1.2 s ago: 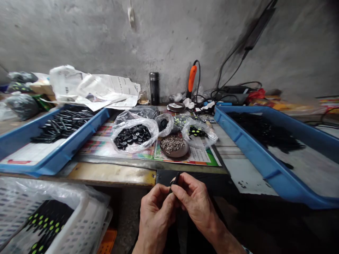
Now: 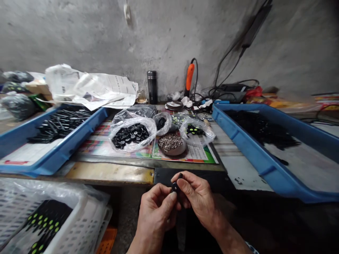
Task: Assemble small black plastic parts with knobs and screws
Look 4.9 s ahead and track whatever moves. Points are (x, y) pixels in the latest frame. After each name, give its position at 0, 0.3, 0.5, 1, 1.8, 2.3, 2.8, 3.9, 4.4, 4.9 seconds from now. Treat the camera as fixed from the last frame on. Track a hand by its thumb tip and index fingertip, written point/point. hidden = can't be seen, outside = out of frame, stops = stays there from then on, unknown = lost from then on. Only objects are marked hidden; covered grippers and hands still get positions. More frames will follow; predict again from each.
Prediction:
black plastic stick part with round joint: (175, 186) (175, 186) (175, 186) (176, 189) hidden hidden (175, 169) (184, 182) (184, 185) (183, 186)
small black and green knob: hidden hidden hidden hidden hidden hidden (192, 131) (189, 184) (186, 189) (185, 188)
right hand: (176, 177)/(173, 185) (172, 187)/(172, 188) (171, 185)/(172, 188) (176, 178)/(174, 186) (194, 153)/(194, 161) (195, 132)/(195, 133) (191, 133)/(195, 134) (189, 185)/(190, 189) (185, 191)/(189, 193) (182, 190)/(188, 189)

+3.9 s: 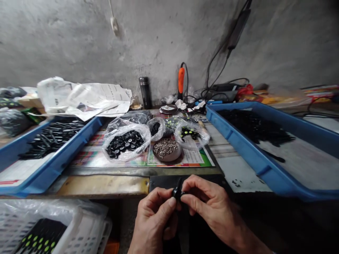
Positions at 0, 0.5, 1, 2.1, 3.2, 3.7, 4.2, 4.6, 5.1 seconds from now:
black plastic stick part with round joint: (177, 191) (177, 195) (177, 195) (180, 197) (177, 188) (178, 189) (174, 185) (175, 181) (171, 180)
left hand: (176, 197)/(174, 197) (179, 202)/(177, 202) (178, 201)/(175, 202) (174, 205)/(176, 211) (170, 197)/(176, 197) (172, 198)/(178, 201) (169, 192)/(174, 193) (169, 191)/(174, 192) (166, 190)/(170, 192)
right hand: (182, 194)/(183, 199) (178, 201)/(183, 203) (175, 200)/(182, 199) (179, 198)/(187, 188) (182, 190)/(179, 189) (186, 192)/(181, 192) (181, 189)/(178, 189) (178, 186)/(175, 188) (175, 184)/(172, 185)

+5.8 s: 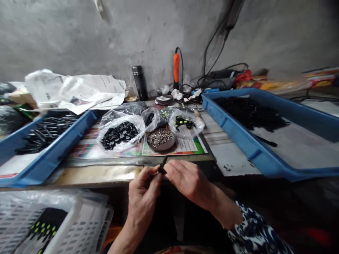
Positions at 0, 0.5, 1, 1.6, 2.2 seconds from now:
black plastic stick part with round joint: (162, 168) (162, 171) (161, 173) (161, 174) (145, 172)
left hand: (164, 174)/(163, 173) (163, 177)/(161, 177) (164, 179)/(161, 177) (160, 179)/(161, 178) (146, 175)/(151, 177)
right hand: (168, 173)/(163, 171) (164, 175)/(166, 175) (163, 178)/(166, 175) (160, 172)/(165, 150) (149, 166)/(155, 148)

